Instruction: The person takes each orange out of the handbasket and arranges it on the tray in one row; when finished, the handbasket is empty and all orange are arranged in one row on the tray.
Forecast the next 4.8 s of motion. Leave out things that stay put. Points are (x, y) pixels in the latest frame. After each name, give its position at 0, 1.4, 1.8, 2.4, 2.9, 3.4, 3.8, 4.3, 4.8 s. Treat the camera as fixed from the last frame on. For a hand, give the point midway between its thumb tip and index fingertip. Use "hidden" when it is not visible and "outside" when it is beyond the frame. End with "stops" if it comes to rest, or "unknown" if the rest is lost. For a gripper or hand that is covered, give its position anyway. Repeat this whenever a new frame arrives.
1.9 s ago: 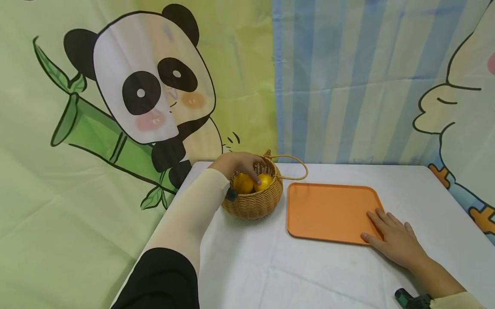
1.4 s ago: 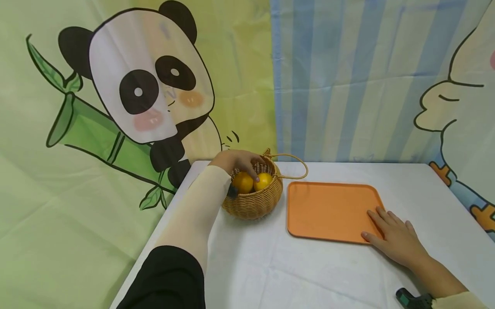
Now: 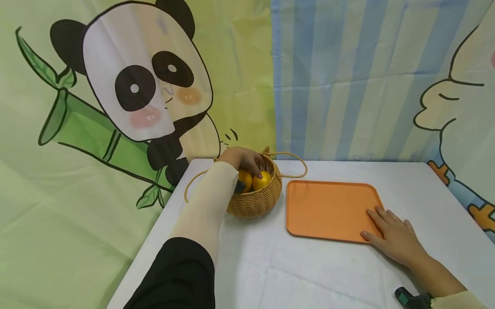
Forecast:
orange: (262, 180) (263, 179) (262, 179) (260, 178) (258, 176) (260, 172) (260, 165) (263, 156) (274, 156)
left hand: (263, 173) (264, 181) (266, 180) (263, 177) (260, 175) (260, 171) (260, 164) (263, 155) (275, 154)

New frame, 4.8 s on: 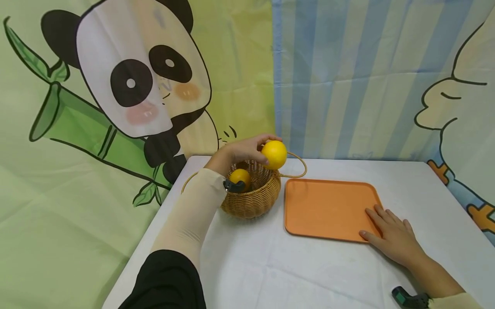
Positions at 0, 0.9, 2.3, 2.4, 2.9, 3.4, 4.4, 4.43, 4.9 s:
orange: (274, 154) (302, 155) (335, 181) (334, 182) (328, 186) (322, 186) (320, 182) stops
left hand: (274, 152) (303, 153) (337, 177) (336, 179) (329, 183) (324, 182) (321, 177) stops

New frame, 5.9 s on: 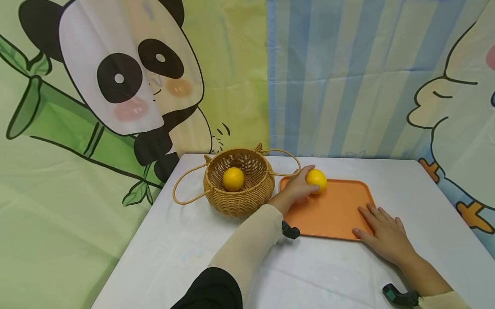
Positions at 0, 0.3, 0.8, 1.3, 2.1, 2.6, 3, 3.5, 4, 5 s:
left hand: (317, 177) (317, 177) (315, 178) (312, 182) (310, 192) (311, 199) (308, 202) (305, 204) (301, 197) (289, 171)

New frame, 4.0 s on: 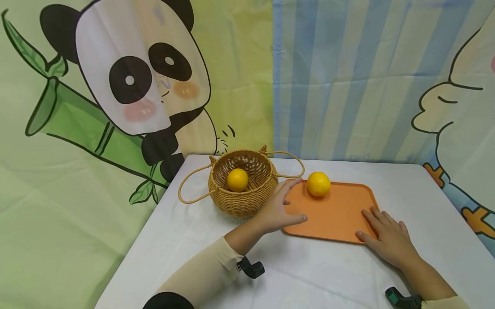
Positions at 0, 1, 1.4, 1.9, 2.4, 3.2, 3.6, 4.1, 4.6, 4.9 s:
left hand: (304, 197) (293, 172) (285, 163) (273, 154) (262, 151) (255, 158) (253, 163) (251, 168) (251, 171) (250, 173)

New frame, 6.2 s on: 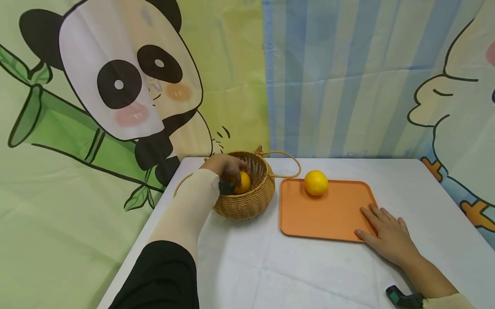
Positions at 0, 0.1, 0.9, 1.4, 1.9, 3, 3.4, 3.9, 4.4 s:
orange: (241, 182) (241, 182) (244, 180) (247, 179) (250, 177) (261, 160) (272, 157) (295, 153) (318, 157)
left hand: (244, 181) (243, 181) (246, 180) (250, 179) (252, 177) (261, 157) (272, 153) (295, 149) (318, 151)

